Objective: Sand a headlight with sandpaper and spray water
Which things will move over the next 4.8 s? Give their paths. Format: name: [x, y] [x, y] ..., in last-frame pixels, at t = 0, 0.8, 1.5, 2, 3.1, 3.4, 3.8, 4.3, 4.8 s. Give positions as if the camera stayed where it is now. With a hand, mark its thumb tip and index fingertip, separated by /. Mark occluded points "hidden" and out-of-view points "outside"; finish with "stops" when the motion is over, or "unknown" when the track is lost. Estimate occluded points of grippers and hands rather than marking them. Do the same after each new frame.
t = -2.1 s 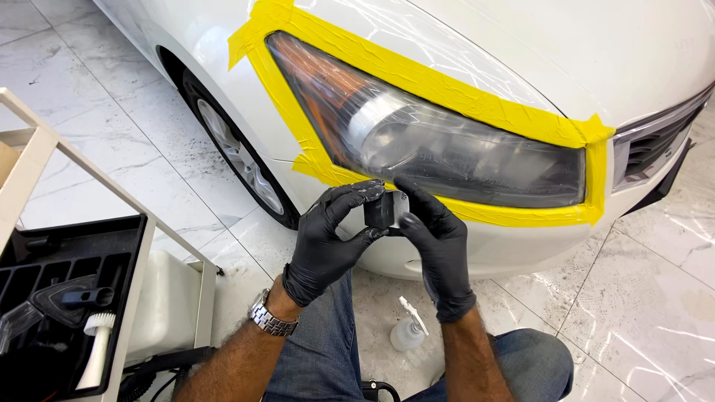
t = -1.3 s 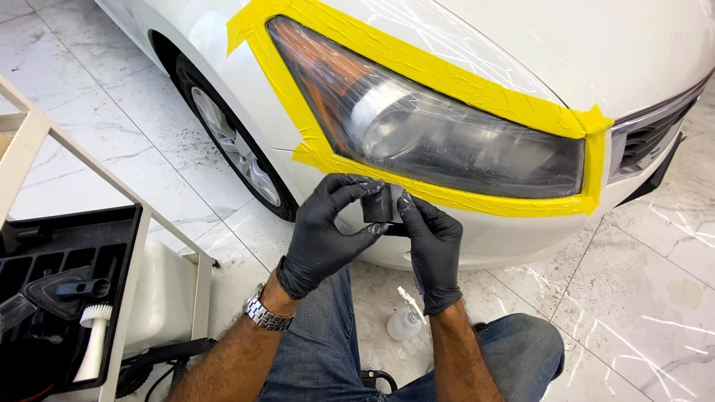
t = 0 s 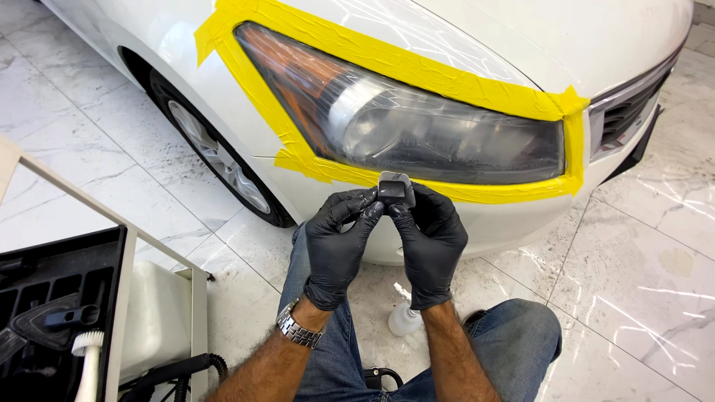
gray sandpaper on small black sanding block: [394, 190] [399, 220] [528, 168] [419, 153] [481, 177] [494, 177] [516, 171] [549, 163] [493, 161]
left hand: [381, 205]/[372, 193] [374, 254]/[387, 230] [317, 227]/[320, 213] stops
right hand: [389, 202]/[408, 184] [386, 241]/[406, 221] [522, 178]/[539, 166] [414, 159]/[425, 157] [477, 180]/[487, 183] [484, 183]/[503, 181] [509, 176]/[524, 175] [542, 160]/[557, 166] [487, 167]/[502, 164]

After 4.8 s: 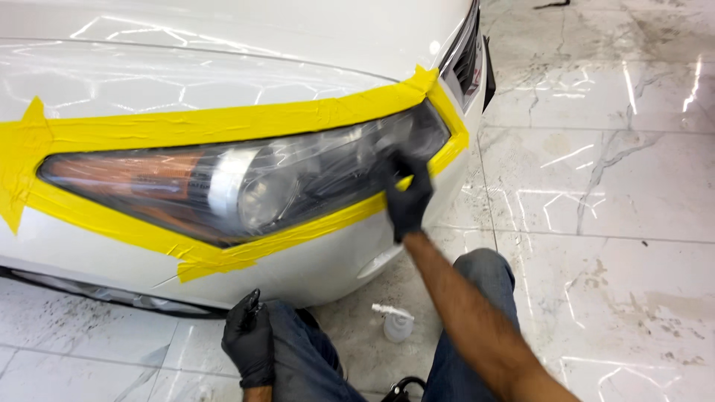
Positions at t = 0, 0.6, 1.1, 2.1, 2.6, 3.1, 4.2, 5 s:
gray sandpaper on small black sanding block: [388, 156] [440, 150] [446, 141] [432, 111] [357, 171] [418, 136] [256, 188] [420, 123]
left hand: [260, 307]/[256, 294] [257, 309]/[254, 296] [262, 308]/[257, 295] [259, 311]/[255, 298] [259, 309]/[254, 297] [257, 311]/[253, 298] [256, 311]/[253, 295] [247, 318]/[244, 303]
right hand: [386, 164]/[397, 155] [439, 144]/[446, 149] [445, 135]/[447, 145] [433, 108]/[444, 115] [363, 176]/[377, 165] [401, 143]/[411, 140] [263, 193]/[274, 187] [407, 135]/[425, 131]

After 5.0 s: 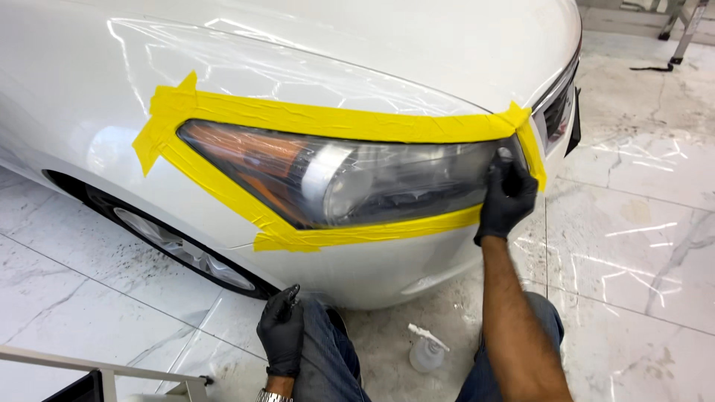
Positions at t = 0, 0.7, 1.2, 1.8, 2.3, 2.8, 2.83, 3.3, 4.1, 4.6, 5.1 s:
gray sandpaper on small black sanding block: [503, 159] [513, 183] [354, 230] [370, 233] [408, 216] [465, 192] [470, 185] [510, 178] [523, 184] [512, 192] [516, 177]
left hand: [295, 305]/[296, 289] [296, 305]/[296, 289] [301, 301]/[303, 288] [301, 303]/[304, 286] [307, 298]/[308, 284] [306, 297]/[307, 284] [306, 296]/[307, 283] [304, 300]/[306, 286] stops
right hand: [486, 167]/[506, 167] [500, 189]/[517, 187] [361, 238]/[357, 231] [374, 235]/[379, 230] [423, 215]/[420, 212] [465, 198]/[483, 190] [472, 192]/[488, 187] [501, 181]/[514, 182] [525, 176]/[522, 187] [514, 181]/[516, 189] [513, 169]/[518, 174]

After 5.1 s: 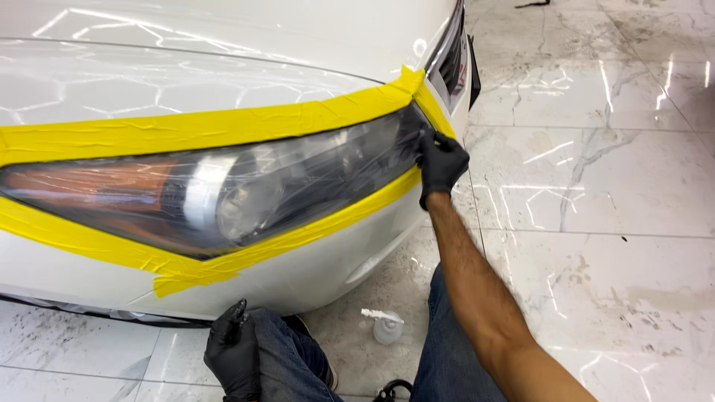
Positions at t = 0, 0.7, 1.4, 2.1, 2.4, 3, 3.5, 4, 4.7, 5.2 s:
gray sandpaper on small black sanding block: [427, 135] [418, 110] [419, 123] [419, 114] [430, 137] [401, 113] [413, 123] [426, 136] [434, 138] [432, 133]
right hand: [422, 129]/[428, 132] [413, 111]/[425, 109] [416, 121]/[427, 121] [421, 119]/[431, 118] [425, 126]/[433, 131] [397, 118]/[408, 118] [407, 133]/[414, 131] [428, 129]/[434, 134] stops

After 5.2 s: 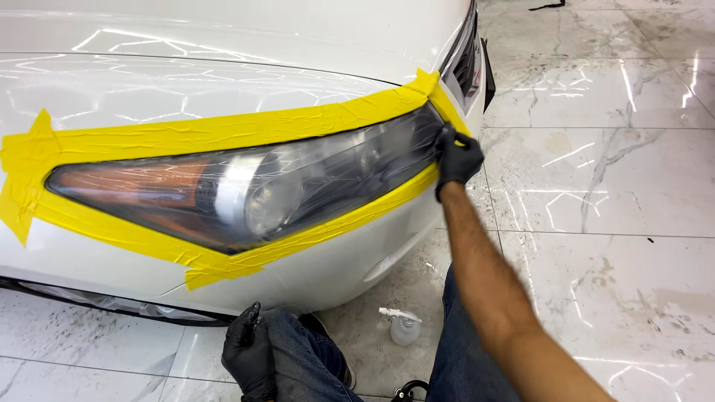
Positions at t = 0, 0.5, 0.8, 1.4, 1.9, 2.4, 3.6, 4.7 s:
gray sandpaper on small black sanding block: [445, 134] [445, 151] [384, 176] [317, 198] [298, 179] [407, 133] [432, 134] [396, 149]
right hand: [444, 128]/[451, 135] [442, 144]/[450, 152] [382, 186]/[393, 183] [322, 198]/[332, 195] [308, 178]/[312, 184] [396, 149]/[409, 143] [421, 141]/[436, 138] [391, 156]/[402, 154]

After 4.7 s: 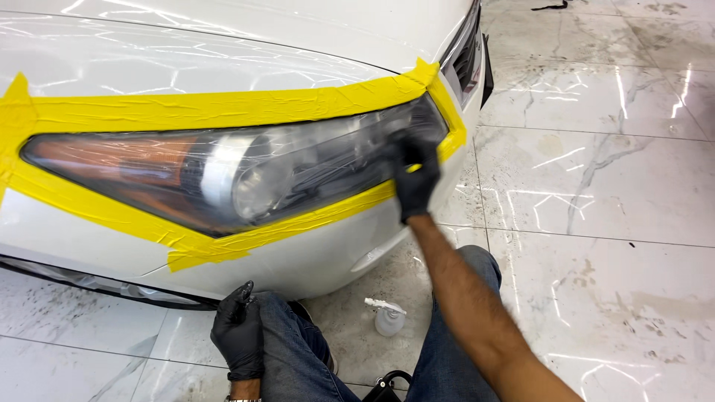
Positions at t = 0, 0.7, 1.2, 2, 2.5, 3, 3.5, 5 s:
gray sandpaper on small black sanding block: [395, 137] [300, 200] [219, 183] [367, 122] [337, 154] [339, 315] [362, 310] [336, 290]
left hand: [250, 301]/[247, 287] [254, 302]/[249, 288] [250, 303]/[247, 289] [249, 301]/[247, 286] [248, 300]/[242, 287] [351, 332]/[333, 269] [361, 325]/[360, 299] [340, 292]/[330, 271]
right hand: [390, 144]/[401, 143] [301, 207]/[310, 209] [234, 202]/[233, 186] [356, 135]/[370, 129] [335, 169]/[348, 150] [345, 298]/[321, 281] [371, 303]/[354, 306] unknown

